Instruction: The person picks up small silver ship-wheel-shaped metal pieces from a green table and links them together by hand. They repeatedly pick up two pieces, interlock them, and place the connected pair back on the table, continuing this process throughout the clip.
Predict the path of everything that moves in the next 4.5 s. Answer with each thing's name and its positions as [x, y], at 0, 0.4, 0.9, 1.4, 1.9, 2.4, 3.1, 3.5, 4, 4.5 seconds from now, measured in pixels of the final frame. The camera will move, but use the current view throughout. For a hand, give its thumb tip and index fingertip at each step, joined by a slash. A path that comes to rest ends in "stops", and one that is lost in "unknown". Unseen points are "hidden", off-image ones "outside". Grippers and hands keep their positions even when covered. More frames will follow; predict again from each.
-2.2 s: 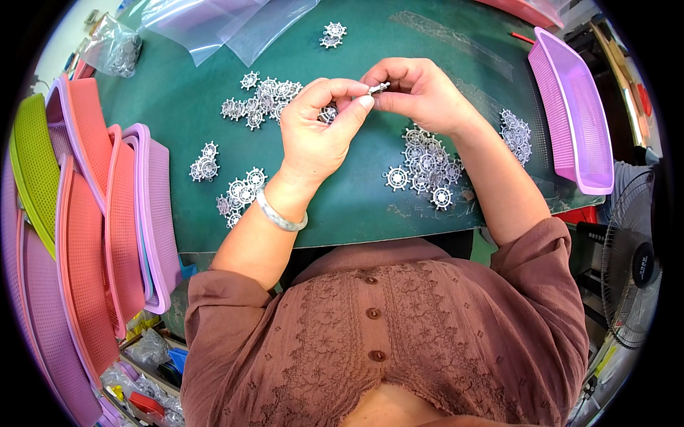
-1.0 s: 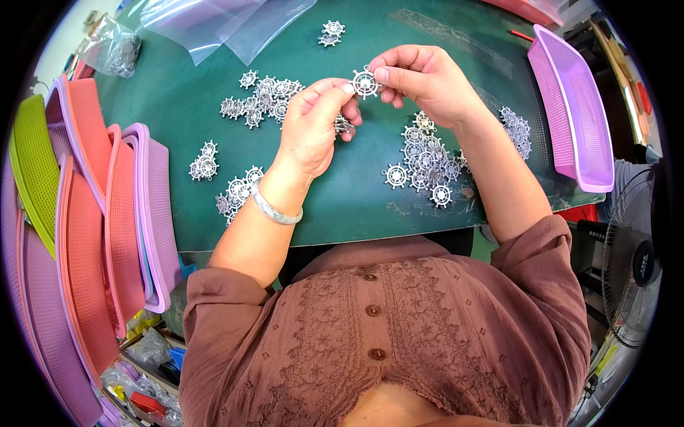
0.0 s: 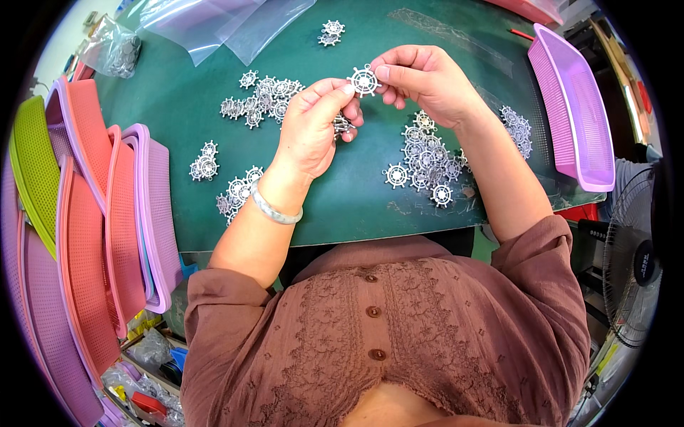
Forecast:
silver ship-wheel piece: [364, 81] [362, 81] [364, 87] [335, 102] hidden hidden hidden hidden hidden hidden
silver ship-wheel piece: [423, 120] [423, 120] [423, 120] [425, 120] [387, 99] [376, 94] [375, 93] [375, 93] [375, 86] [375, 79]
stack of silver ship-wheel pieces: [342, 125] [340, 122] [340, 118] [335, 114] [355, 135] [353, 128] [349, 122] [348, 120] [333, 107] [336, 111]
left hand: [346, 87]/[355, 93] [344, 86]/[355, 85] [346, 89]/[351, 76] [321, 76]/[335, 86] [369, 100]/[374, 101] [359, 95]/[368, 94] [352, 90]/[362, 86] [354, 91]/[362, 85] [355, 91]/[360, 85] [369, 103]/[366, 95]
right hand: [379, 70]/[371, 72] [380, 75]/[372, 74] [379, 83]/[369, 70] [435, 123]/[422, 102] [390, 105]/[378, 81] [386, 104]/[367, 64] [390, 100]/[371, 61] [390, 101]/[368, 58] [390, 91]/[373, 60] [391, 78]/[378, 55]

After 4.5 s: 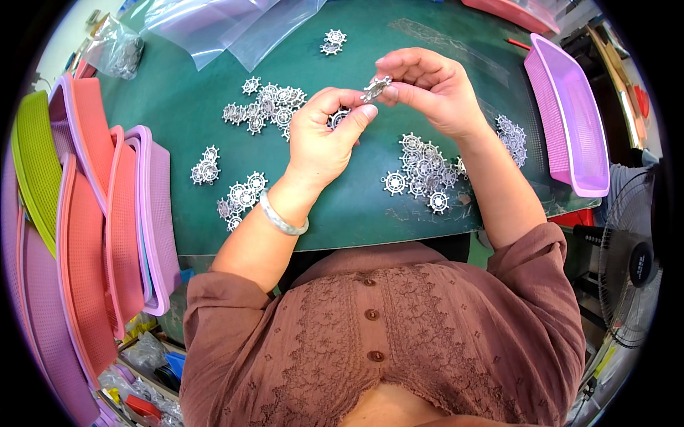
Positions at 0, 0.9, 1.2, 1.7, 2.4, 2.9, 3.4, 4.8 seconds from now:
silver ship-wheel piece: [376, 89] [382, 92] [379, 92] [378, 96] [376, 92] [373, 94] [377, 100] [384, 100]
right hand: [392, 88]/[380, 65] [382, 95]/[372, 82] [379, 100]/[373, 93] [376, 104]/[366, 92] [381, 97]/[370, 86] [381, 98]/[370, 86] [379, 103]/[368, 92] [383, 106]/[367, 99]

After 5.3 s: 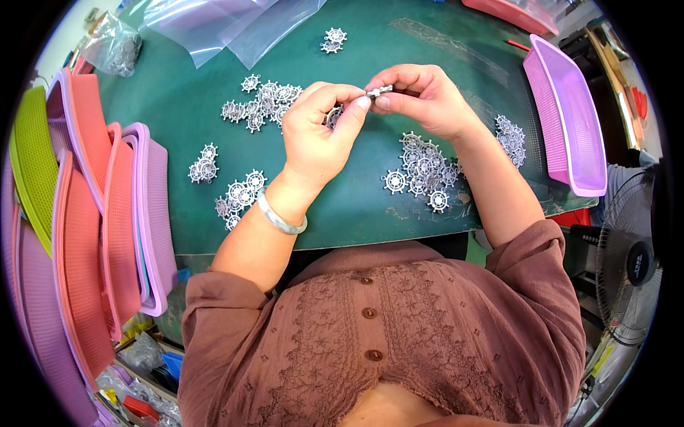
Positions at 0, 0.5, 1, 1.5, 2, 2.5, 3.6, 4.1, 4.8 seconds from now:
silver ship-wheel piece: [378, 92] [375, 90] [373, 91] [373, 92] [375, 92] [373, 91] [383, 72] stops
left hand: [363, 103]/[361, 97] [367, 106]/[357, 95] [364, 102]/[359, 96] [364, 100]/[362, 95] [363, 99]/[363, 97] [355, 100]/[360, 90] [303, 76]/[348, 72] [293, 72]/[351, 71] [323, 80]/[352, 80]
right hand: [382, 101]/[368, 91] [382, 93]/[373, 83] [382, 92]/[375, 82] [382, 95]/[375, 84] [382, 96]/[375, 87] [383, 92]/[377, 82] [387, 81]/[380, 71] stops

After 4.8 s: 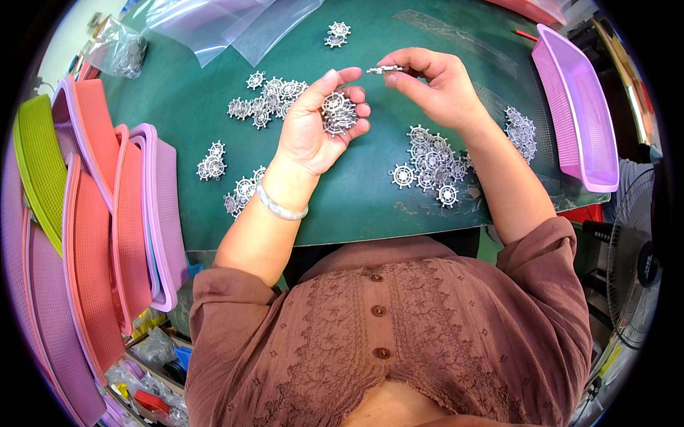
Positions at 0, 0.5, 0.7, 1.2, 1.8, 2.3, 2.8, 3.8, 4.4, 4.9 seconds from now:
silver ship-wheel piece: [385, 69] [376, 81] [374, 80] [374, 82] [369, 82] [363, 84] [364, 84] [366, 84] [368, 82] [375, 85]
stack of silver ship-wheel pieces: [338, 112] [335, 107] [335, 108] [349, 126] [347, 124] [341, 119] [341, 119] [343, 119] [338, 115] [332, 105]
left hand: [326, 74]/[356, 74] [363, 91]/[366, 81] [361, 89]/[364, 87] [362, 93]/[370, 98] [355, 87]/[364, 96] [345, 79]/[354, 89] [345, 78]/[354, 91] [347, 81]/[355, 93] [354, 87]/[357, 94] [356, 92]/[356, 89]
right hand: [391, 76]/[383, 67] [387, 86]/[378, 76] [384, 88]/[375, 81] [388, 70]/[381, 77] [385, 78]/[382, 85] [378, 90]/[379, 101] [378, 90]/[380, 102] [378, 89]/[380, 99] [383, 86]/[383, 91] [390, 82]/[382, 73]

